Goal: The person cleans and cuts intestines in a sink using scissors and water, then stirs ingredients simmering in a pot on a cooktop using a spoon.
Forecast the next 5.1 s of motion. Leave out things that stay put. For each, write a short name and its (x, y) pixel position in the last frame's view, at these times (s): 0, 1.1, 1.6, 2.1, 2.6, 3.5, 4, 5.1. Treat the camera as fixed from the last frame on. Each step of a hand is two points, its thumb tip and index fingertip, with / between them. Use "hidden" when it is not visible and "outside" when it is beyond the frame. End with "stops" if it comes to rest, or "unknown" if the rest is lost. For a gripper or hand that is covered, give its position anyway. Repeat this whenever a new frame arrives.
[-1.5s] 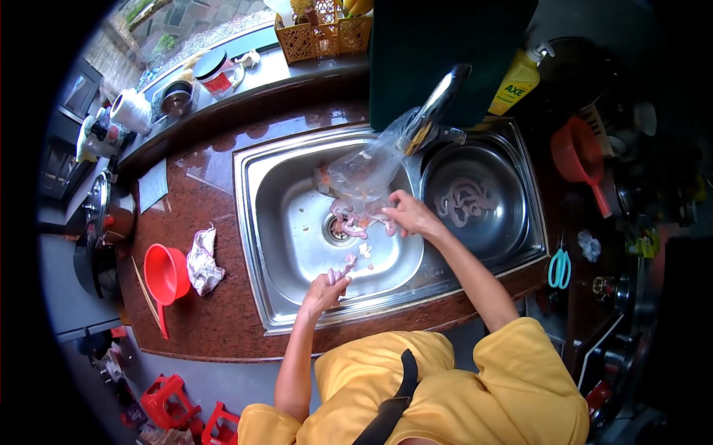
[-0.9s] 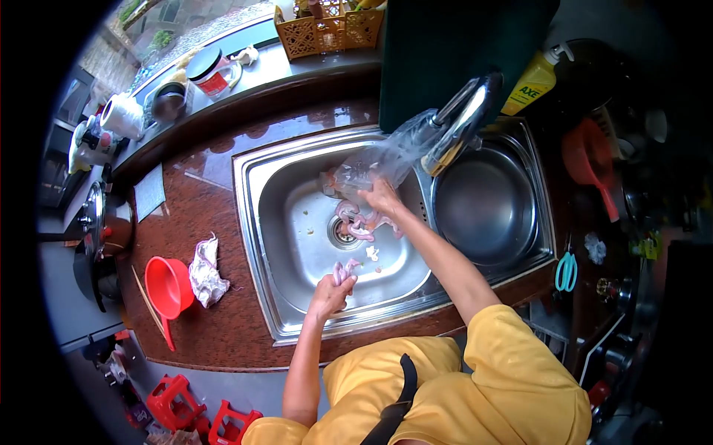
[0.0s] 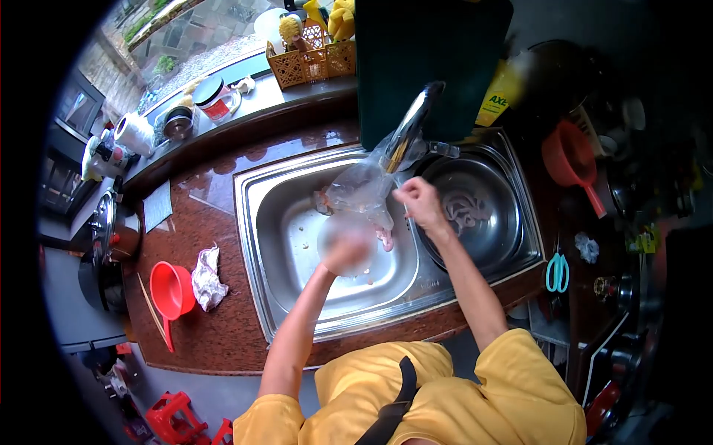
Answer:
pink intestine piece: (350, 245) (380, 219) (367, 226) (370, 233) (372, 230) (375, 226) (379, 200) (402, 204)
left hand: (373, 244)/(371, 254) (395, 195)/(394, 216) (382, 214)/(383, 230) (382, 218)/(382, 235) (383, 216)/(383, 232) (384, 229)/(376, 235) (376, 205)/(375, 196) (405, 202)/(403, 203)
right hand: (395, 192)/(401, 191) (389, 184)/(374, 164) (363, 220)/(367, 222) (379, 180)/(365, 200) (400, 163)/(383, 138) (386, 225)/(379, 203) (369, 224)/(358, 185) (374, 221)/(379, 203)

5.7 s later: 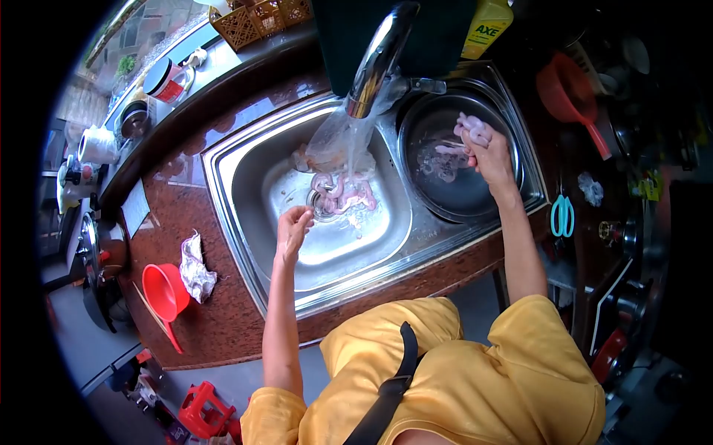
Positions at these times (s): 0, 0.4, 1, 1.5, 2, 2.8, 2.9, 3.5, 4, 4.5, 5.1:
long pink intestine piece: (343, 194) (343, 194) (343, 194) (343, 194) (330, 194) (327, 240) (328, 241) (312, 255) (321, 264) (326, 224) (339, 228)
left hand: (311, 211)/(313, 210) (317, 236)/(321, 236) (368, 146)/(372, 151) (319, 194)/(321, 192) (318, 239)/(323, 239) (306, 233)/(312, 226) (298, 234)/(304, 227) (250, 243)/(253, 224) (266, 229)/(272, 219) (307, 239)/(310, 230) (344, 258)/(349, 258)
right hand: (464, 134)/(463, 130) (400, 155)/(401, 156) (406, 117)/(414, 92) (371, 169)/(368, 163) (346, 211)/(348, 211) (368, 281)/(363, 280) (366, 281)/(364, 279) (364, 280)/(363, 271) (364, 306)/(381, 295) (334, 232)/(337, 231) (343, 209)/(335, 208)

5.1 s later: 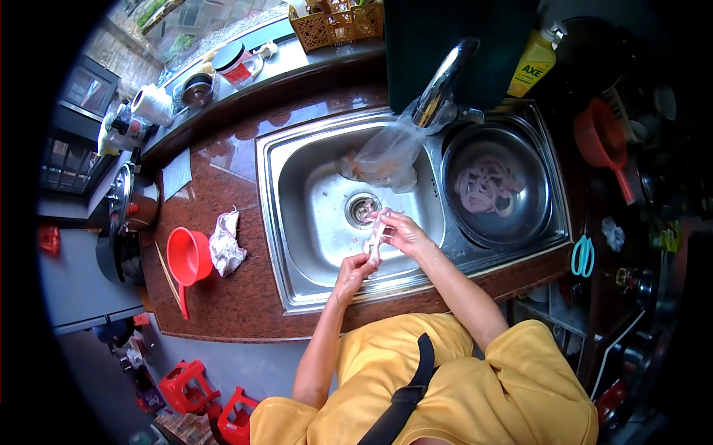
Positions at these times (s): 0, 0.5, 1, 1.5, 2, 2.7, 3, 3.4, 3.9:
left hand: (375, 261)/(379, 262) (349, 226)/(361, 226) (354, 233)/(356, 227) (365, 236)/(367, 232) (367, 238)/(372, 237) (375, 236)/(377, 244) (361, 241)/(366, 245) (349, 242)/(354, 243) (335, 247)/(339, 248)
right hand: (383, 215)/(375, 214) (363, 251)/(360, 247) (371, 254)/(372, 244) (373, 239)/(374, 229) (379, 238)/(378, 234) (384, 235)/(386, 230) (421, 205)/(418, 202) (462, 206)/(462, 201) (422, 194)/(422, 191)

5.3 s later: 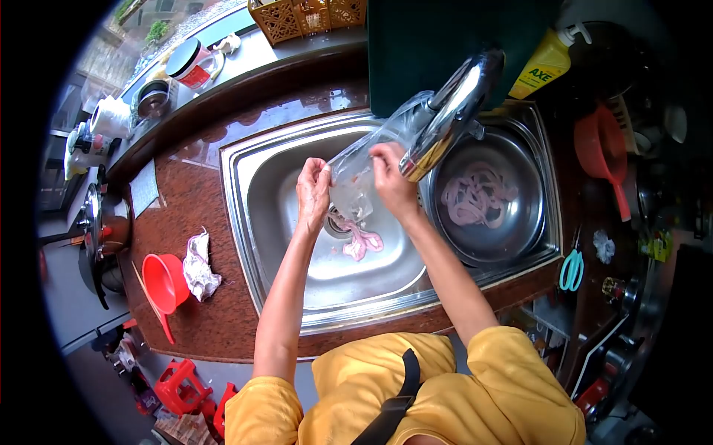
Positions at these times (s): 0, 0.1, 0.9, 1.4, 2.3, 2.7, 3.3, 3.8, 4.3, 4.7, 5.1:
clear plastic bag with scraps: (362, 169) (363, 165) (380, 172) (380, 172) (380, 172) (380, 172) (380, 172) (380, 172) (380, 172) (380, 172) (362, 175)
left hand: (329, 169)/(328, 171) (328, 168)/(327, 172) (304, 185)/(314, 182) (320, 266)/(330, 243) (345, 281)/(350, 273) (343, 272)/(347, 270) (489, 285)/(489, 276) (345, 295)/(340, 285) (350, 277)/(352, 246) (425, 211)/(429, 215) (378, 154)/(374, 142)
right hand: (379, 165)/(379, 160) (380, 167)/(378, 161) (390, 237)/(384, 223) (339, 281)/(340, 282) (348, 313)/(354, 317) (360, 330)/(369, 329) (558, 370)/(553, 371) (537, 360)/(539, 356) (589, 358)/(582, 370) (479, 155)/(476, 167) (469, 136)/(457, 141)

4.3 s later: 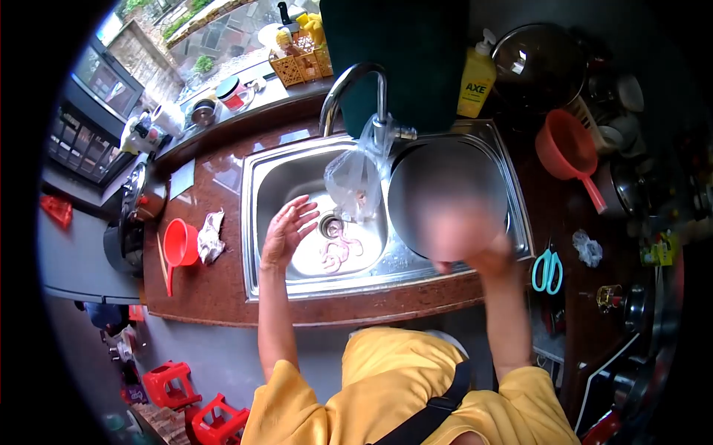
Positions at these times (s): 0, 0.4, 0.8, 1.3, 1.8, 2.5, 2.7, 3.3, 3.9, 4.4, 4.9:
clear plastic bag with scraps: (355, 179) (355, 179) (343, 184) (326, 165) (342, 173) (342, 173) (342, 173) (342, 173) (342, 173) (342, 173) hidden
left hand: (296, 209)/(306, 197) (379, 200)/(384, 205) (353, 166)/(355, 160) (336, 171)/(339, 159) (355, 166)/(342, 158) (364, 209)/(360, 200) (357, 224)/(355, 219) (331, 246)/(327, 228) (331, 246)/(326, 229) (438, 251)/(435, 234) (530, 358)/(532, 353)
right hand: (455, 238)/(450, 253) (406, 146)/(411, 158) (403, 136)/(399, 143) (322, 173)/(326, 184) (336, 181)/(340, 180) (400, 152)/(420, 129) (386, 186)/(390, 166) (353, 249)/(348, 234) (370, 287)/(365, 273) (452, 372)/(446, 364) (536, 424)/(538, 422)

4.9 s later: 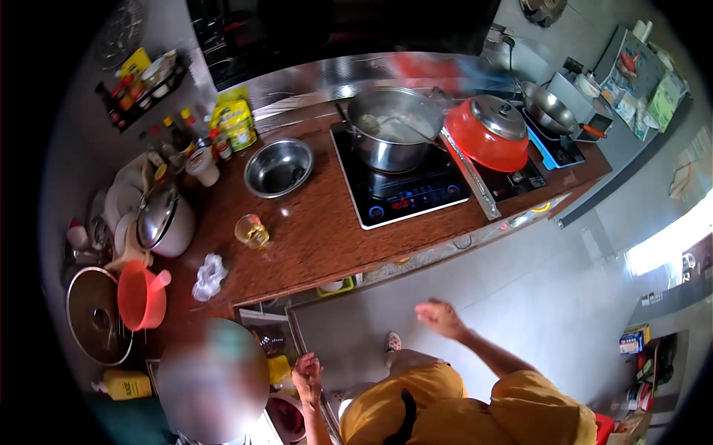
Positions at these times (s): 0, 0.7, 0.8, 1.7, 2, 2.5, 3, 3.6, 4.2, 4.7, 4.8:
metal spoon: (417, 130) (425, 109) (425, 108) (428, 112) (430, 112) (421, 123) (427, 120) (420, 130) (403, 119) (407, 117) (409, 123)
left hand: (315, 361)/(311, 355) (300, 249)/(303, 246) (300, 240)/(303, 237) (343, 102)/(332, 103) (340, 102)/(336, 107) (340, 104)/(336, 107) stops
right hand: (419, 317)/(418, 309) (443, 120)/(440, 116) (443, 115)/(440, 111) (441, 112)/(438, 117) (440, 112)/(437, 115) (441, 133)/(440, 135) (466, 130)/(460, 132) (450, 132)/(444, 134) (423, 135)/(420, 128) (425, 132)/(425, 134) (428, 136)/(429, 138)

